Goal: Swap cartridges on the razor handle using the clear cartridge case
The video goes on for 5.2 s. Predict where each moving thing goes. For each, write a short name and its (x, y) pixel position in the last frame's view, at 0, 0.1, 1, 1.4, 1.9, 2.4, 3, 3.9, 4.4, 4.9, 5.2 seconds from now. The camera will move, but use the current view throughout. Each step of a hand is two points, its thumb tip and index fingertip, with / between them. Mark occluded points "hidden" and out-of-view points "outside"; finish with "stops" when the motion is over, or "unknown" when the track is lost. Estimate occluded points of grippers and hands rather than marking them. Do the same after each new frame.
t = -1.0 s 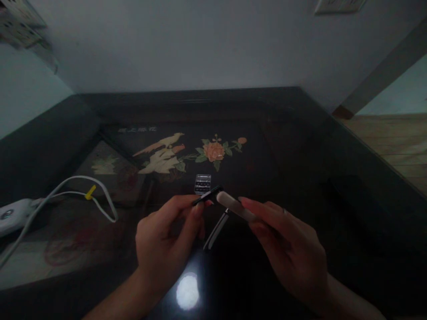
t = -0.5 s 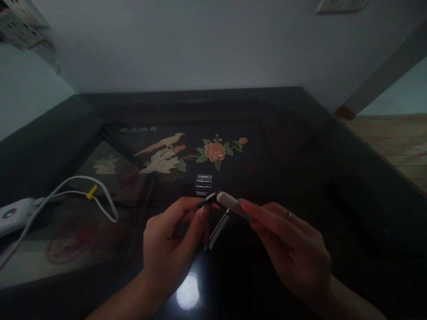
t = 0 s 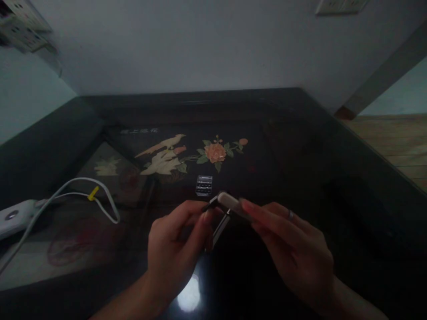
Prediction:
beige cleaning brush: (247, 213) (248, 214) (264, 181) (262, 194) (266, 221) (258, 225) (255, 219) stops
black and green razor cartridge: (212, 203) (213, 202) (218, 194) (227, 201) (238, 209) (244, 210) (242, 218) (269, 259) (303, 175) (289, 192) (287, 192)
left hand: (210, 209)/(217, 217) (211, 209)/(218, 217) (209, 200)/(216, 210) (221, 203)/(226, 211) (231, 210)/(234, 219) (234, 214)/(236, 224) (239, 217)/(237, 232) (246, 244)/(249, 271) (219, 197)/(226, 206) (195, 177)/(200, 175) (203, 186)/(201, 171)
right hand: (256, 225)/(239, 203) (256, 225)/(238, 204) (264, 185)/(257, 176) (262, 191)/(256, 194) (258, 200)/(249, 193) (253, 203)/(245, 188) (261, 206)/(251, 200) (268, 269)/(256, 253) (296, 178)/(288, 171) (288, 190)/(281, 191) (287, 191)/(280, 189)

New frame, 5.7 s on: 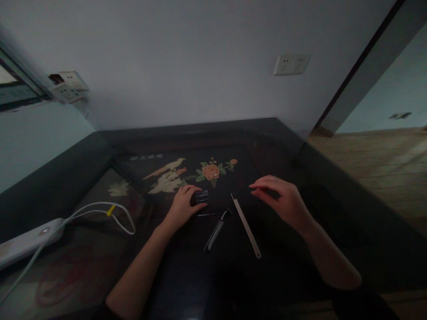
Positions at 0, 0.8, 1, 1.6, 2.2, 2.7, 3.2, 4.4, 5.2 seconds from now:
clear cartridge case: (201, 198) (223, 207) (222, 208) (224, 210) (226, 214) (229, 214) (231, 215) (232, 211) (222, 206)
left hand: (204, 203)/(202, 190) (228, 228)/(222, 195) (227, 229)/(219, 196) (227, 230)/(220, 196) (232, 231)/(227, 204) (232, 233)/(228, 200) (237, 238)/(232, 204) (228, 223)/(228, 194) (228, 222)/(221, 192)
right hand: (253, 191)/(250, 189) (227, 216)/(227, 222) (228, 216)/(229, 214) (235, 216)/(228, 213) (229, 217)/(229, 215) (232, 215)/(232, 216) (230, 216)/(229, 199) (232, 214)/(232, 198) (233, 204)/(236, 208)

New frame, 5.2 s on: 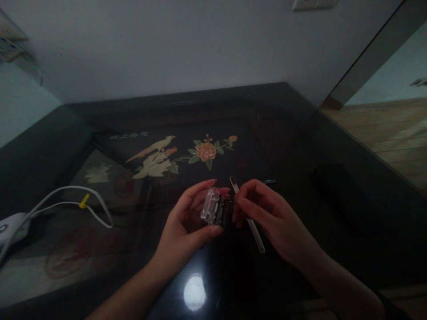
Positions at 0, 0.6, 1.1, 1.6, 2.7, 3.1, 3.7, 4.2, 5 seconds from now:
clear cartridge case: (217, 209) (227, 223) (226, 227) (230, 233) (198, 188) (193, 190) stops
black and green razor cartridge: hidden (225, 224) (226, 227) (230, 233) (232, 207) (236, 205) (234, 209) (230, 219) (222, 212)
left hand: (226, 230)/(216, 185) (231, 240)/(233, 201) (233, 244)/(222, 191) (236, 254)/(233, 205) (190, 181)/(203, 183) (191, 186)/(193, 182) (199, 193)/(202, 179) (231, 231)/(228, 203) (222, 216)/(220, 203)
right hand: (234, 201)/(238, 205) (225, 224)/(215, 226) (230, 224)/(217, 226) (229, 229)/(225, 232) (229, 208)/(233, 217) (230, 203)/(239, 209) (229, 204)/(236, 212) (228, 212)/(232, 221) (219, 217)/(222, 221)

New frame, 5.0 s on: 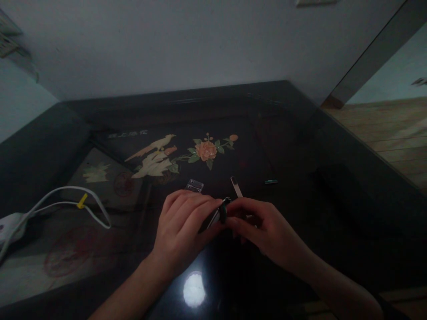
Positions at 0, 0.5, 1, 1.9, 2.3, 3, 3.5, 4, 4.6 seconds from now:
black and green razor cartridge: (223, 213) (230, 227) (227, 225) (245, 192) (254, 185) (255, 205) (256, 210) (257, 214) (257, 216)
left hand: (223, 217)/(221, 204) (233, 238)/(235, 220) (217, 230)/(229, 227) (217, 218)/(216, 217) (216, 213)/(221, 204) (219, 229)/(229, 199) (221, 231)/(232, 213) (216, 228)/(230, 214) (216, 229)/(229, 214)
right hand: (221, 219)/(223, 222) (225, 240)/(232, 239) (218, 244)/(219, 224) (241, 202)/(238, 187) (248, 195)/(246, 180) (245, 221)/(246, 193) (246, 231)/(243, 196) (247, 238)/(245, 195) (247, 241)/(242, 196)

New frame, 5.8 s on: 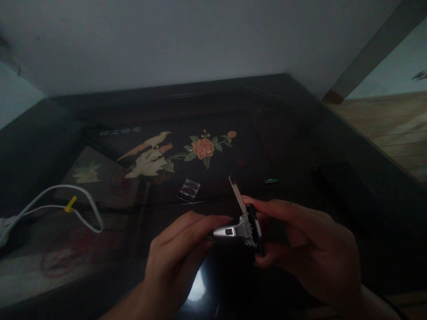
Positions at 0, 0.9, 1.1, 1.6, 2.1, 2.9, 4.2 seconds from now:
black and green razor cartridge: (256, 229) (257, 230) (256, 230) (256, 231) (256, 233) (254, 237) (280, 291)
silver and black razor handle: (213, 235) (214, 235) (215, 234) (216, 235) (216, 237) (217, 239) (227, 262)
left hand: (211, 237)/(228, 223) (210, 235)/(228, 221) (210, 234)/(228, 222) (213, 237)/(230, 225) (213, 238)/(231, 225) (217, 240)/(230, 225) (224, 273)/(248, 256)
right hand: (245, 254)/(242, 202) (247, 254)/(245, 201) (246, 253)/(248, 201) (248, 253)/(248, 202) (248, 261)/(249, 203) (244, 267)/(250, 206) outside/(237, 257)

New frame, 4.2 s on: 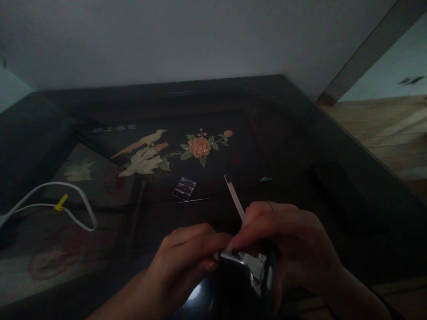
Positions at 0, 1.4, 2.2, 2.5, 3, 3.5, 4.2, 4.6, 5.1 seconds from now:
black and green razor cartridge: (270, 280) (279, 296) (258, 250) (237, 229) (268, 273) (265, 273) (259, 257) (225, 189) (193, 169)
silver and black razor handle: (220, 255) (225, 266) (219, 245) (204, 236) (213, 264) (216, 267) (213, 256) (200, 205) (189, 209)
left hand: (218, 265)/(241, 250) (226, 277)/(247, 269) (223, 251)/(234, 247) (210, 239)/(220, 230) (225, 279)/(243, 259) (219, 275)/(239, 249) (216, 261)/(239, 241) (204, 210)/(210, 200) (194, 199)/(201, 192)
right hand: (252, 306)/(230, 249) outside/(244, 294) outside/(247, 213) (305, 294)/(311, 255) (286, 287)/(271, 243) outside/(254, 235) (256, 312)/(245, 223) (264, 252)/(244, 173) (225, 207)/(222, 209)

